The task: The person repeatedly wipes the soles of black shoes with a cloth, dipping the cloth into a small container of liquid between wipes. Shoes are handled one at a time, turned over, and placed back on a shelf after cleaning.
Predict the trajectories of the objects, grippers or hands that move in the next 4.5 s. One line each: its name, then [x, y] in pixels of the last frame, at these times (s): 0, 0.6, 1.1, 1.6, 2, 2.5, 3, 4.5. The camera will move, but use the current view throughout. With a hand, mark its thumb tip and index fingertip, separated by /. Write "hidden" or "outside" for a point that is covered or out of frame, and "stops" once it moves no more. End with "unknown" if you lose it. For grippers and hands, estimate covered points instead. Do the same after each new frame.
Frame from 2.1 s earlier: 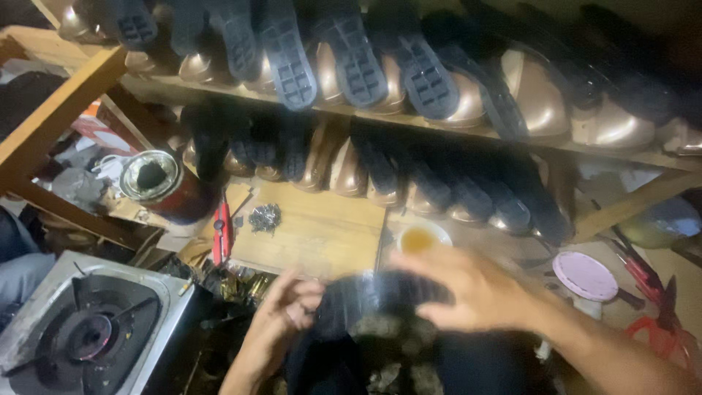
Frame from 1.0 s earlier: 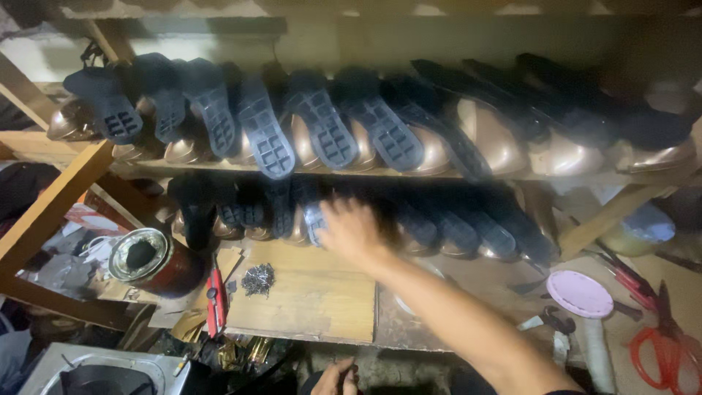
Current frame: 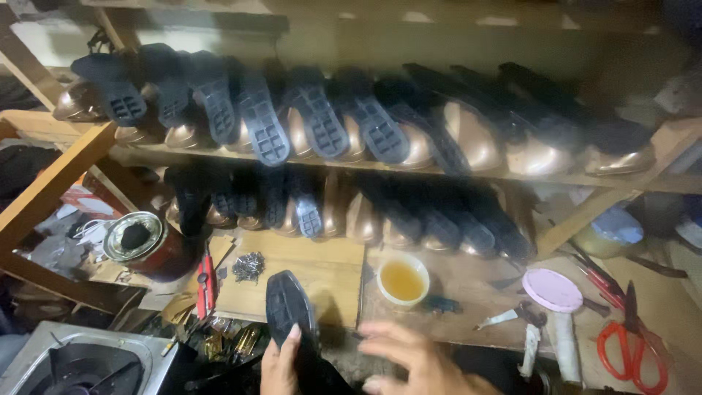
black rubber shoe sole: [294, 324] [350, 356] [385, 365] [368, 361] [373, 371] [386, 380] [389, 375] [368, 342]
left hand: [296, 329]/[302, 312] [341, 353]/[347, 338] [367, 359]/[378, 339] [350, 348]/[359, 332] [357, 368]/[370, 334] [373, 379]/[383, 340] [377, 376]/[383, 339] [358, 370]/[363, 327]
right hand: [373, 376]/[364, 335] [403, 316]/[410, 308] [409, 352]/[383, 331] [411, 316]/[402, 302] [405, 336]/[387, 317] [410, 331]/[384, 321] [413, 336]/[376, 334] [408, 334]/[403, 329]

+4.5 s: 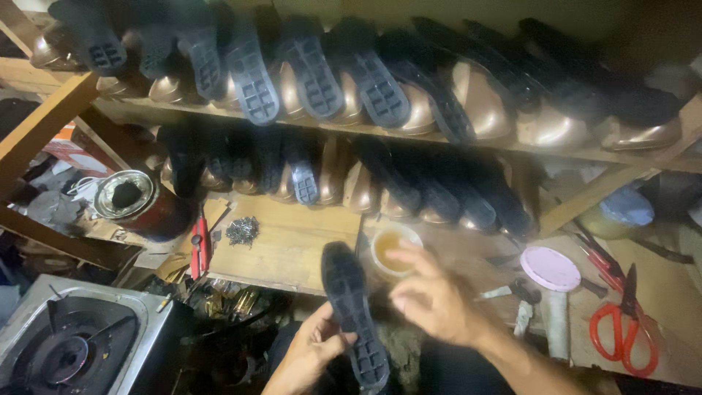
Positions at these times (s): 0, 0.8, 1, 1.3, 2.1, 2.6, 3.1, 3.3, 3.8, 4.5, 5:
black rubber shoe sole: [354, 316] [354, 309] [355, 310] [357, 305] [344, 278] [386, 340] [363, 327] [370, 332] [372, 325] [358, 323] [356, 311]
left hand: [348, 339]/[356, 297] [351, 340]/[357, 289] [349, 335]/[356, 288] [350, 329]/[359, 284] [365, 315]/[349, 278] [370, 364]/[382, 325] [357, 340]/[359, 296] [358, 343]/[369, 294] [365, 331]/[369, 289] [357, 345]/[363, 294] [358, 320]/[358, 282]
right hand: [401, 307]/[396, 302] [406, 287]/[405, 275] [398, 287]/[398, 281] [397, 331]/[372, 329] [388, 322]/[387, 280] [398, 304]/[388, 259] [396, 277]/[406, 270] [403, 297]/[393, 289] [407, 310]/[383, 303] [400, 303]/[387, 292] [398, 344]/[382, 316]

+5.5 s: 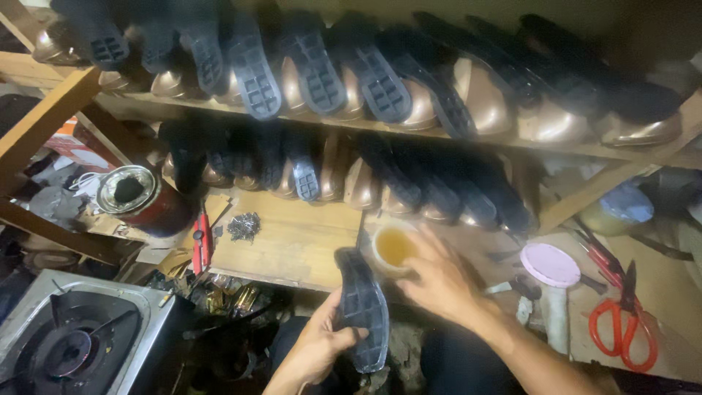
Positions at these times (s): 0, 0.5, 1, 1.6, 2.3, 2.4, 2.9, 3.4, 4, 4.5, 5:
black rubber shoe sole: [362, 311] [359, 301] [336, 282] [379, 353] [375, 173] [367, 160] [334, 165] [342, 170] stops
black rubber shoe sole: [392, 174] [392, 174] [392, 174] [392, 174] [392, 174] [392, 174] [392, 174] [389, 160] [314, 304] [358, 332] [386, 337]
left hand: [360, 337]/[364, 286] [360, 330]/[363, 276] [349, 302]/[339, 265] outside/[382, 365] [322, 314]/[323, 292] [346, 327]/[345, 310] [355, 330]/[355, 317] [359, 336]/[359, 322] [314, 291]/[325, 284] [345, 319]/[354, 308] [362, 321]/[374, 304]
right hand: [403, 281]/[404, 265] [400, 316]/[376, 298] [389, 338]/[369, 326] [425, 342]/[377, 300] [386, 213]/[397, 176] [370, 187]/[389, 153] [336, 193]/[348, 166] [392, 204]/[399, 176] [379, 306]/[382, 279] [408, 288]/[411, 285] [404, 323]/[384, 311]

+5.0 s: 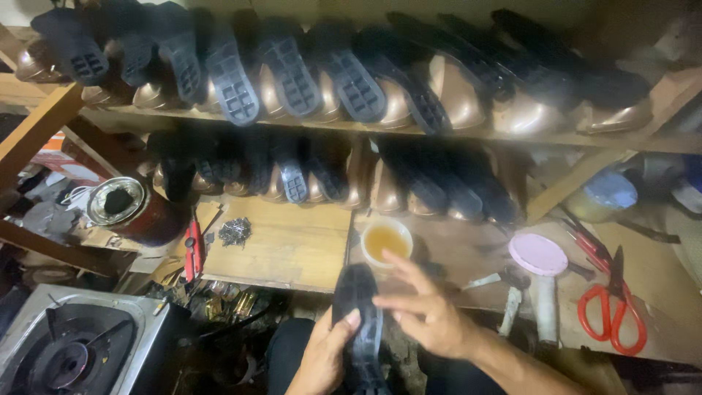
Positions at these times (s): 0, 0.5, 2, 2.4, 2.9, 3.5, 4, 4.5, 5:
black rubber shoe sole: [360, 327] [344, 312] [327, 292] [324, 283] [369, 332] [357, 331] [374, 335] [356, 311] [357, 321]
left hand: [353, 317]/[365, 300] [337, 299]/[346, 285] [336, 306]/[337, 281] [353, 330]/[339, 287] [359, 351]/[367, 309] [345, 339]/[354, 295] [360, 342]/[372, 296] [352, 319]/[353, 285] [350, 339]/[365, 299]
right hand: [394, 317]/[373, 307] [378, 341]/[367, 294] [386, 339]/[367, 334] [381, 320]/[379, 275] [379, 297]/[370, 260] [392, 280]/[395, 268] [405, 299]/[380, 284] [390, 340]/[378, 307] [389, 313]/[365, 297]

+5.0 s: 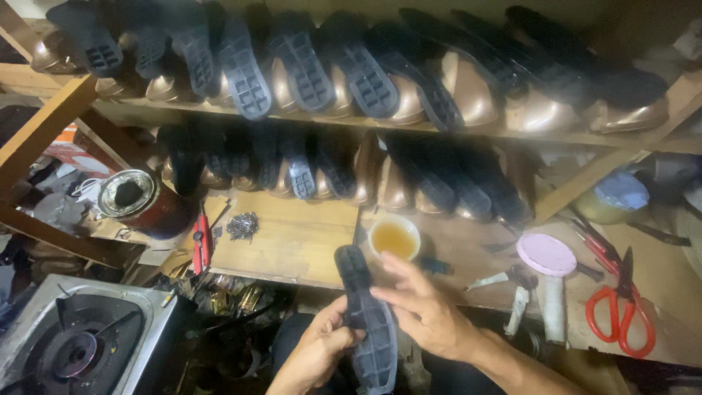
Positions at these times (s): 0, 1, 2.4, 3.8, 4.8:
black rubber shoe sole: [366, 318] [338, 282] [397, 178] [363, 159] [363, 159]
black rubber shoe sole: [426, 178] [426, 178] [426, 178] [394, 198] [372, 335]
left hand: [357, 337]/[372, 297] [351, 304]/[341, 261] [324, 323]/[317, 291] [342, 324]/[338, 292] [364, 329]/[374, 308]
right hand: [396, 312]/[373, 295] [399, 318]/[382, 309] [403, 210]/[417, 166] [402, 244]/[407, 208] [408, 315]/[386, 291]

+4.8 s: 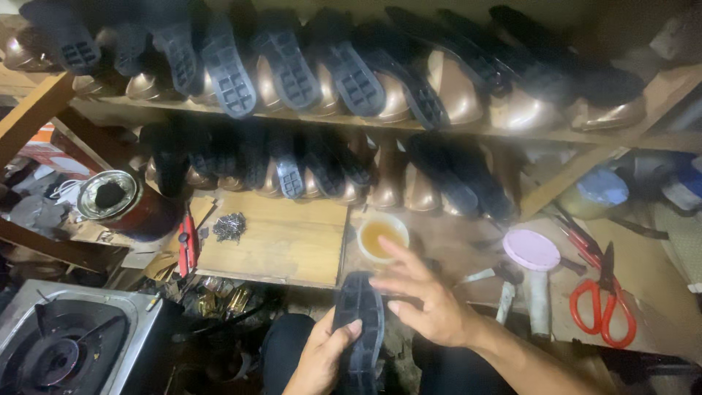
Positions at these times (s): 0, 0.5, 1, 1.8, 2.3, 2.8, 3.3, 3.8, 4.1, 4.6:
black rubber shoe sole: [360, 332] [347, 314] [353, 315] [334, 297] [320, 283] [377, 332] [354, 334] [359, 331] [365, 334] [341, 324]
left hand: [353, 327]/[363, 306] [333, 297]/[342, 283] [352, 324]/[356, 300] [339, 311]/[343, 283] [336, 299]/[327, 276] [336, 352]/[355, 321] [355, 335]/[353, 298] [353, 335]/[362, 296] [360, 341]/[367, 301] [333, 317]/[335, 294]
right hand: [397, 311]/[375, 289] [387, 344]/[370, 330] [388, 278]/[390, 262] [393, 340]/[367, 336] [382, 338]/[368, 322] [404, 295]/[401, 237] [377, 272]/[381, 244] [386, 320]/[366, 305] [392, 308]/[372, 296] [384, 301]/[370, 294]

